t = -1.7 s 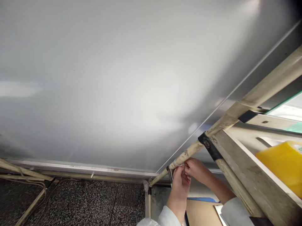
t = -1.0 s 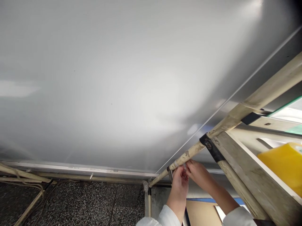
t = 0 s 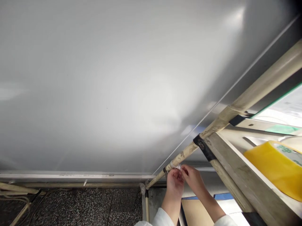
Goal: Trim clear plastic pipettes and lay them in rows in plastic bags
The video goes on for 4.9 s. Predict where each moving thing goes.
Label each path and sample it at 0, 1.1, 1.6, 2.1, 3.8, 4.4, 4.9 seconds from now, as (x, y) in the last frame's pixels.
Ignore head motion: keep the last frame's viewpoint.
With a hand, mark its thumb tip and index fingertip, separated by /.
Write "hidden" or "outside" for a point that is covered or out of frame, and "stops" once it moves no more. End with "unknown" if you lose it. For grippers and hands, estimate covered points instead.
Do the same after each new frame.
left hand: (179, 171)/(177, 169) (174, 177)/(171, 175) (177, 169)/(177, 162) (183, 167)/(181, 172) (168, 173)/(165, 179) (173, 186)/(177, 191) (181, 168)/(179, 177)

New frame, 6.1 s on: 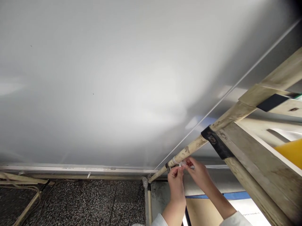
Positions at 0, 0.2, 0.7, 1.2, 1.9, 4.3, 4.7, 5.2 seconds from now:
left hand: (183, 166)/(185, 169) (183, 165)/(185, 169) (182, 165)/(184, 169) (179, 167)/(184, 172) (180, 165)/(182, 170) outside outside outside
right hand: (184, 164)/(183, 165) (184, 164)/(183, 166) (184, 164)/(183, 166) (182, 168)/(180, 168) (183, 164)/(183, 164) outside outside outside

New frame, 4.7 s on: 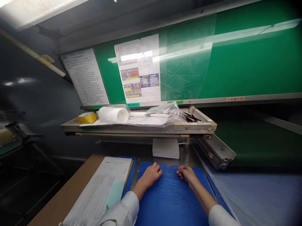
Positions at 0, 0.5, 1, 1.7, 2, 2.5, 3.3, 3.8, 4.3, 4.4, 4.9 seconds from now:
clear plastic film sheet: (169, 171) (179, 203) outside outside outside outside outside outside stops
left hand: (159, 174)/(161, 177) (164, 177)/(163, 179) outside outside outside outside outside unknown
right hand: (177, 164)/(176, 165) (188, 206)/(192, 214) outside outside outside outside outside outside unknown

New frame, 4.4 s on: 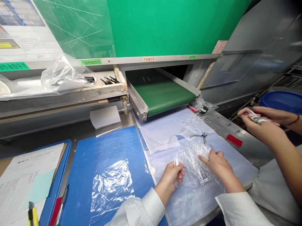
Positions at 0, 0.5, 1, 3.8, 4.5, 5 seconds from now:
bunch of clear plastic pipettes: (176, 168) (173, 162) (170, 149) (120, 187) (87, 209) outside
left hand: (185, 167)/(184, 167) (184, 160)/(184, 160) (176, 144)/(179, 147) (128, 183)/(125, 178) (98, 197)/(94, 197) (98, 224)/(102, 211)
right hand: (201, 154)/(209, 155) (211, 149)/(214, 151) (176, 151)/(175, 150) (136, 194)/(139, 205) (130, 197)/(131, 198) unknown

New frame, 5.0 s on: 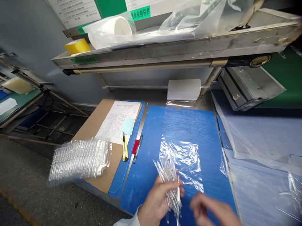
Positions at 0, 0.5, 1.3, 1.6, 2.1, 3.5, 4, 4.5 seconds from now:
bunch of clear plastic pipettes: (170, 183) (191, 217) (166, 184) (157, 175) (153, 173) (172, 167) (161, 161) (152, 158)
single clear plastic pipette: hidden hidden (168, 203) (178, 186) (176, 188) hidden hidden hidden
left hand: (181, 183)/(178, 173) outside/(191, 213) (176, 203)/(177, 187) (166, 180)/(167, 176) (163, 173)/(160, 171) (181, 180)/(180, 172) (173, 166)/(168, 163) (162, 159)/(159, 159)

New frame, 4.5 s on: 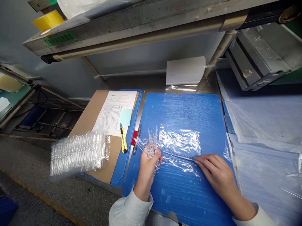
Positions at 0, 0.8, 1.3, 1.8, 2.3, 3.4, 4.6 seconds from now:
bunch of clear plastic pipettes: (151, 149) (166, 149) (155, 140) (154, 143) (158, 139) (159, 159) (163, 140)
single clear plastic pipette: hidden hidden hidden hidden (180, 149) (184, 155) hidden
left hand: (162, 149)/(158, 149) (171, 157)/(171, 154) (164, 143)/(162, 142) (165, 149)/(162, 144) (170, 147)/(164, 144) (167, 174)/(167, 166) (174, 151)/(170, 150)
right hand: (198, 162)/(195, 160) (207, 158)/(204, 166) (194, 159)/(190, 158) (196, 159)/(193, 154) (196, 150)/(192, 147) (198, 160)/(196, 161) (199, 154)/(193, 153)

